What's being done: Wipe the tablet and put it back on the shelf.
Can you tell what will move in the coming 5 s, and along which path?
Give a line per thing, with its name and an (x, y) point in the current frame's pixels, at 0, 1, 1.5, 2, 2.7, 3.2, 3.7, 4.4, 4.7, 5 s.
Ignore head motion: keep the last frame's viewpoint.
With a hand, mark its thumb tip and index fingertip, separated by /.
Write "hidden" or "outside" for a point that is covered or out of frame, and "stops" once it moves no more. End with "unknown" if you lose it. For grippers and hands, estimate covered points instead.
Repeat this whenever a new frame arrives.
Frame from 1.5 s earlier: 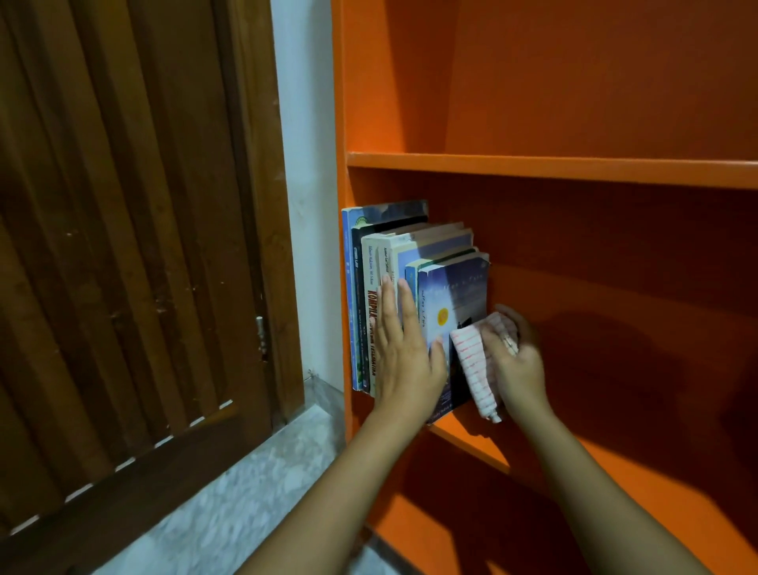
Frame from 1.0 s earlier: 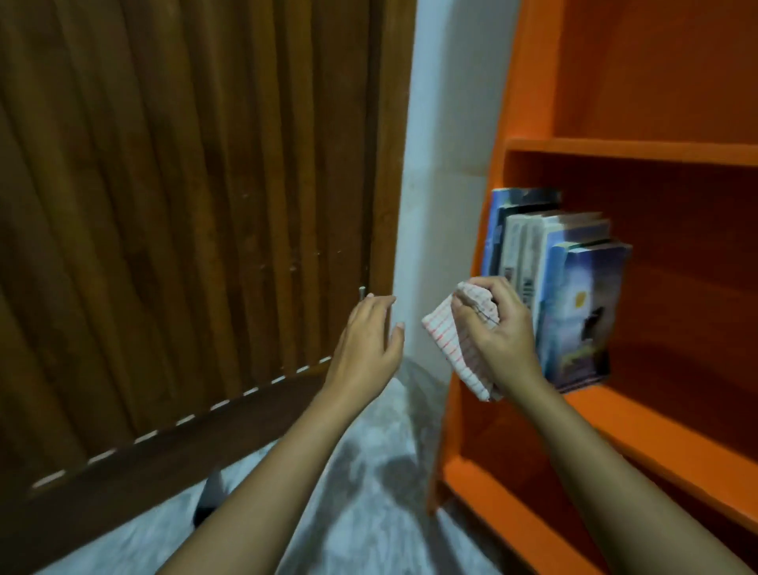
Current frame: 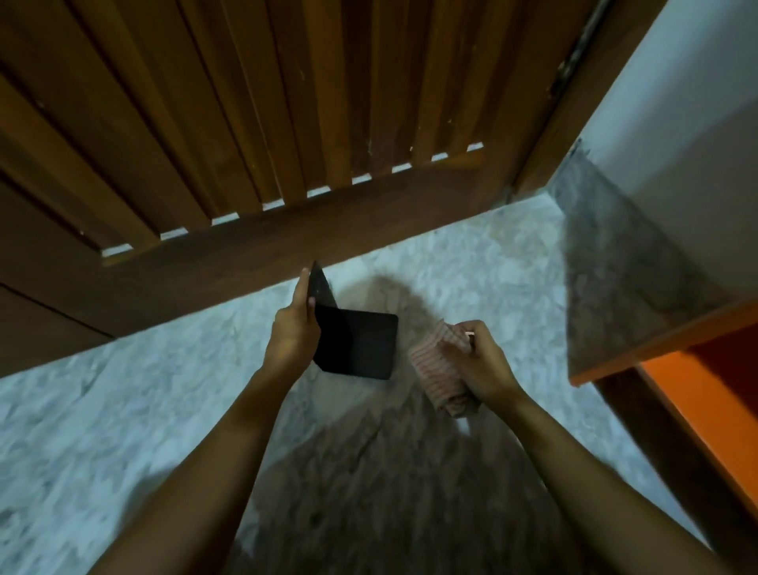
white and pink checked rag: (441, 370) (659, 419) outside (650, 294) (523, 438) (483, 497) (593, 376) (669, 231) (743, 172) hidden
right hand: (443, 340)/(449, 338) (691, 376)/(677, 320) outside (684, 236)/(675, 204) (521, 375)/(500, 357) (469, 436)/(447, 414) (700, 332)/(704, 308) outside outside unknown

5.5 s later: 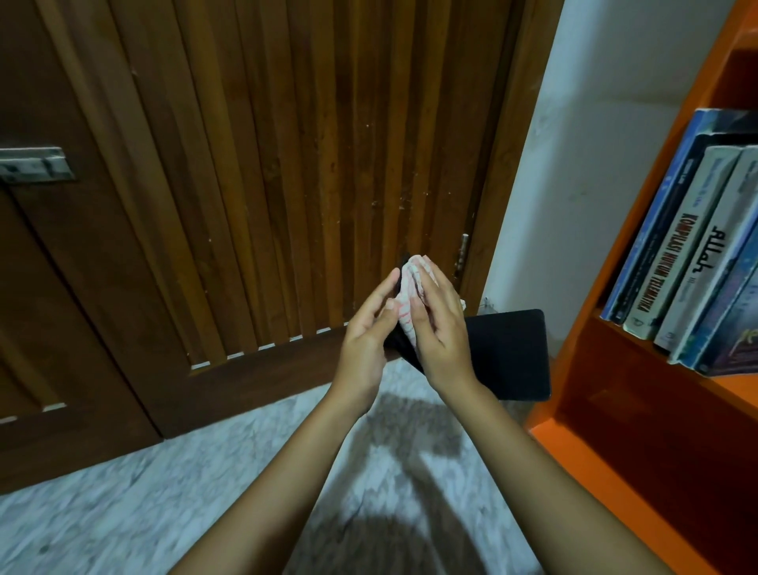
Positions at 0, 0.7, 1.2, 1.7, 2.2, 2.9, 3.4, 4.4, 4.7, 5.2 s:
white and pink checked rag: (410, 299) (402, 368) (417, 353) (490, 340) (488, 327) (442, 305) (422, 322) (454, 350) (428, 343) (406, 347)
black L-shaped metal bookend: (486, 350) (474, 368) (491, 387) (438, 348) (445, 347) (424, 335) (411, 292) (419, 381) (407, 393) (426, 406)
left hand: (399, 299)/(405, 267) (380, 326)/(388, 296) (396, 311)/(407, 298) (399, 327)/(392, 289) (412, 332)/(415, 292) (395, 314)/(392, 282) (383, 315)/(375, 278) (387, 325)/(403, 318) (385, 323)/(408, 320) (369, 323)/(408, 331)
right hand: (416, 292)/(416, 259) (390, 383)/(394, 331) (407, 360)/(413, 319) (493, 318)/(488, 304) (495, 310)/(504, 286) (434, 326)/(419, 297) (405, 337)/(398, 306) (460, 331)/(465, 310) (419, 353)/(417, 322) (394, 363)/(381, 345)

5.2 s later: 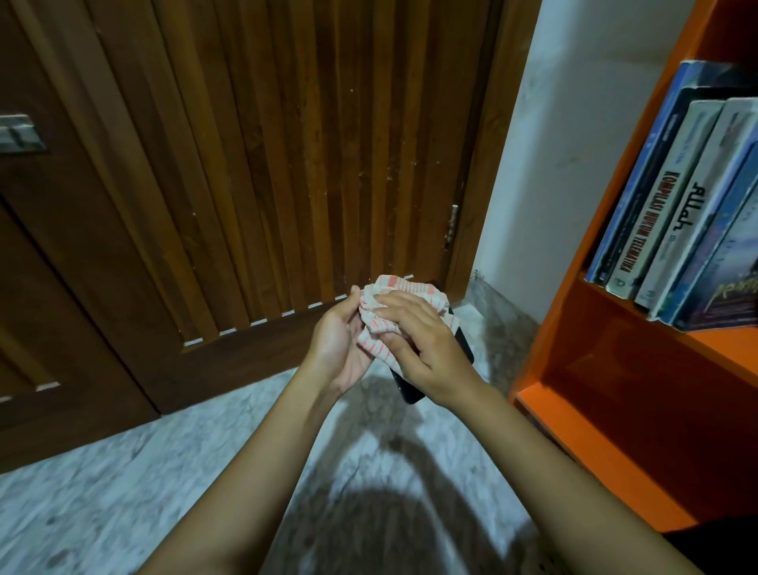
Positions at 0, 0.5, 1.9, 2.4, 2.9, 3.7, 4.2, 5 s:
white and pink checked rag: (393, 311) (447, 305) (438, 294) (426, 308) (408, 308) (391, 392) (411, 458) (414, 491)
black L-shaped metal bookend: (415, 368) (408, 331) (405, 331) (394, 327) (382, 308) (373, 308) (359, 378) (403, 315)
left hand: (357, 289)/(396, 296) (380, 289)/(400, 283) (388, 299)/(408, 289) (381, 302)/(397, 291) (375, 287)/(394, 280) (354, 299)/(367, 285) (350, 372)/(360, 363) (412, 345)/(423, 329)
right hand: (382, 326)/(369, 310) (448, 306)/(446, 284) (444, 297)/(443, 279) (425, 318)/(427, 298) (398, 321)/(392, 302) (393, 389)/(381, 380) (411, 444)/(411, 446) (479, 347)/(469, 338)

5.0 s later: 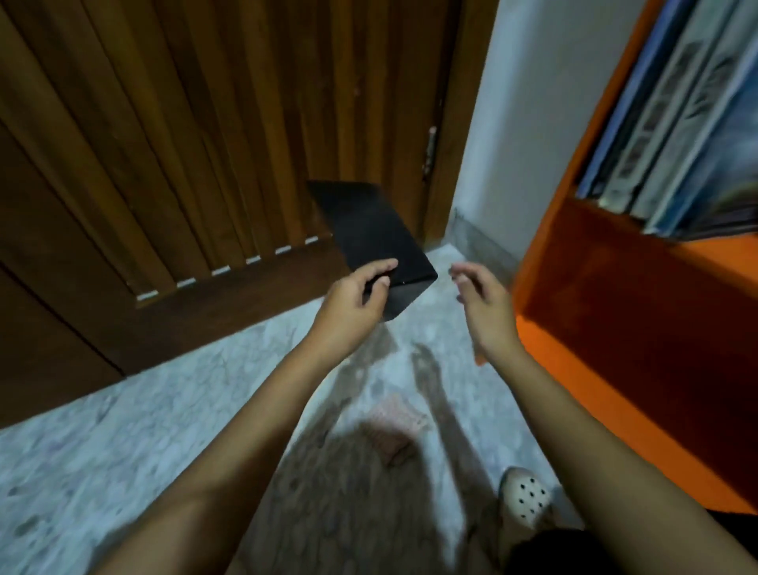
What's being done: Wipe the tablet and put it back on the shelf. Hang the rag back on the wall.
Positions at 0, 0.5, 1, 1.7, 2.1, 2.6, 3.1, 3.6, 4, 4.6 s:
black L-shaped metal bookend: (373, 243) outside outside outside outside (743, 176) (733, 148) (757, 130) (744, 144) hidden
bunch of paperback books: (681, 130) (681, 130) (681, 130) (736, 90) (724, 90) (711, 87) (692, 82) (683, 94) (683, 94) hidden
left hand: (385, 276)/(397, 258) outside outside outside/(671, 39) outside outside/(685, 33) (735, 107)/(733, 34) (705, 145)/(717, 60) (487, 293)/(482, 267) (372, 423)/(369, 420)
right hand: (459, 277)/(449, 268) outside outside outside outside outside/(744, 160) (742, 150)/(722, 151) (727, 170)/(750, 149) (534, 323)/(525, 307) (396, 412)/(403, 402)

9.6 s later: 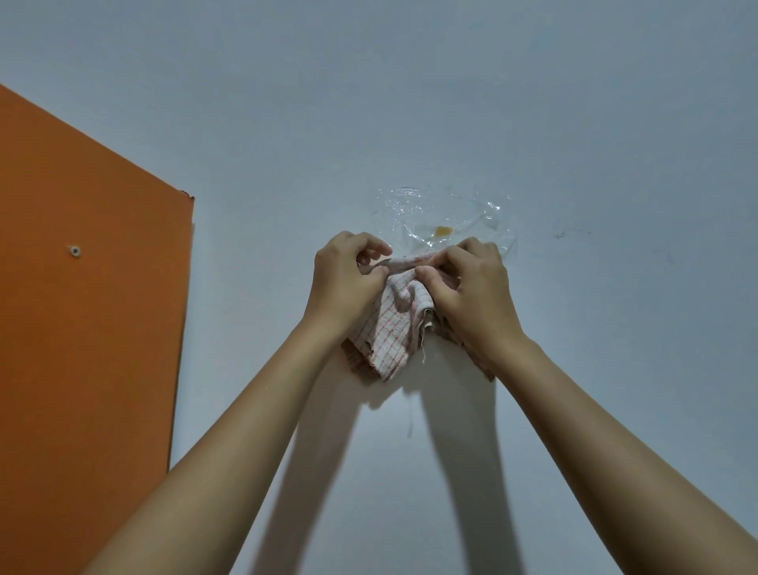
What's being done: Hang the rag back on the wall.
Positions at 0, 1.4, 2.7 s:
white and pink checked rag: (397, 312) (422, 329) (428, 325)
left hand: (380, 269)/(390, 253) (412, 285)/(422, 270) (394, 299)/(403, 279)
right hand: (416, 270)/(427, 274) (436, 269)/(422, 267) (454, 318)/(447, 295)

